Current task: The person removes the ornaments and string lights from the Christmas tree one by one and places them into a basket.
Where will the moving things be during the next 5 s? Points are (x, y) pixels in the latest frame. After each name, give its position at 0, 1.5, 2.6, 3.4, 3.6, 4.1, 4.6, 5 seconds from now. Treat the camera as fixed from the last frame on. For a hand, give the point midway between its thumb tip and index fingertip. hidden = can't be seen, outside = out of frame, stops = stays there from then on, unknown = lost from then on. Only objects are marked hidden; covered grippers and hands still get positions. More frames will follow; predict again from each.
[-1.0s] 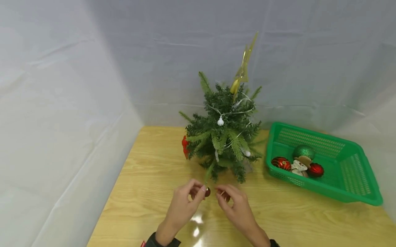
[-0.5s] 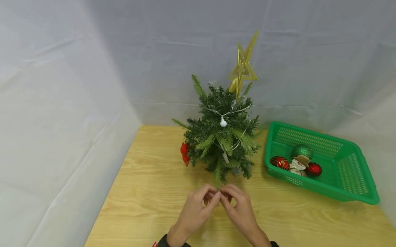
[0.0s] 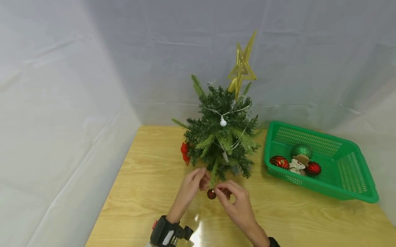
small dark red bauble: (212, 194) (215, 194) (212, 200) (240, 191) (259, 191) (291, 173) (298, 172) (301, 174)
left hand: (203, 172) (211, 172) (208, 171) (207, 171) (207, 171) (207, 172) (207, 175) (205, 176)
right hand: (210, 188) (208, 188) (208, 199) (239, 189) (255, 179) (290, 161) (296, 164) (296, 167)

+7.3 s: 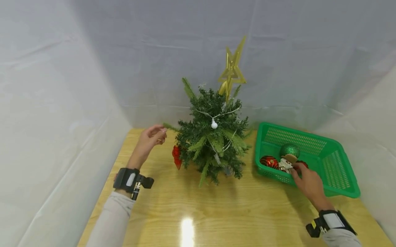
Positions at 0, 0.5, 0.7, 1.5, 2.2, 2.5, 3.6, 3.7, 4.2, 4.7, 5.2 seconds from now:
red pointed finial ornament: (177, 156) (177, 156) (177, 156) (177, 156) (177, 156) (177, 156) (221, 190) (221, 192) (222, 187) (231, 197) (269, 195)
left hand: (163, 129) (161, 126) (160, 129) (161, 141) (180, 171) (198, 184) (209, 193) (208, 193) (207, 193) stops
right hand: (283, 166) (283, 168) (282, 170) (254, 181) (216, 196) (214, 185) (217, 172) (218, 172) (223, 169) (231, 176) (270, 171)

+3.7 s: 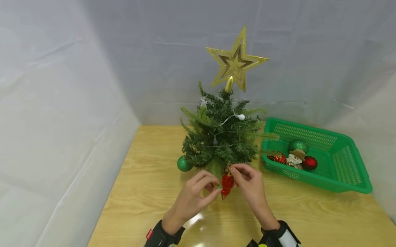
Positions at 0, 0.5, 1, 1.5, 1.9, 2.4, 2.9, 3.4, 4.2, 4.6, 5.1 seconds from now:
red pointed finial ornament: (227, 184) (227, 179) (236, 188) (273, 186) (308, 164) (319, 165) (321, 159) (323, 156) (306, 158) (283, 154) (283, 154)
left hand: (215, 186) (213, 186) (212, 186) (211, 186) (211, 185) (209, 185) (208, 185) (208, 185) (210, 186) (200, 177) (175, 148)
right hand: (224, 166) (229, 163) (237, 170) (276, 166) (313, 145) (323, 140) (329, 135) (333, 132) (311, 144) (301, 148) (281, 156)

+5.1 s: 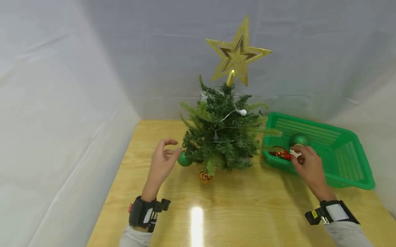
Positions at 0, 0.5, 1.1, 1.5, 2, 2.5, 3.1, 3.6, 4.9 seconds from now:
shiny gold bauble: (205, 176) (205, 176) (202, 175) (203, 176) (199, 176) (199, 178) (201, 184) (217, 189) (311, 165)
left hand: (175, 144) (191, 147) (190, 153) stops
right hand: (282, 152) (215, 178) (201, 169) (202, 169) (197, 173) (198, 176) (199, 170) (219, 170) (307, 154)

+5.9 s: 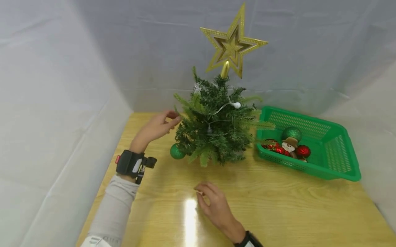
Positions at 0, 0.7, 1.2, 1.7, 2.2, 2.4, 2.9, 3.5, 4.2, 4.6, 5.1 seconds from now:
green glitter bauble: (178, 151) (178, 151) (196, 173) (202, 178) (198, 177) (207, 179) (194, 171) (217, 188) (254, 189) (308, 168) (324, 157)
left hand: (175, 118) (183, 140) (186, 147) (187, 148) (186, 149) (186, 149) (186, 149) (186, 148) (185, 149) (186, 151) (177, 144)
right hand: (192, 188) (189, 159) (193, 163) (205, 161) (201, 164) (206, 161) (196, 162) (218, 172) (259, 168) (311, 148) (325, 141)

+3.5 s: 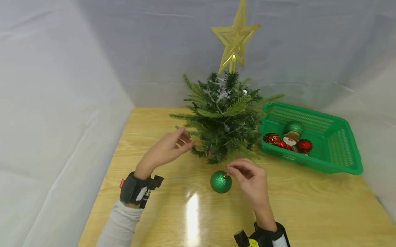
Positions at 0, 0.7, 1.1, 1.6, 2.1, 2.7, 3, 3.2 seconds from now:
green glitter bauble: (221, 182) (259, 183) (312, 162) (327, 152) (319, 158) (325, 160) hidden hidden
left hand: (188, 142) (187, 143) (188, 145) (179, 138) (180, 133) (182, 131) (183, 136) (183, 138)
right hand: (221, 166) (264, 162) (316, 142) (328, 135) (321, 152) (323, 145) (304, 139) (293, 142)

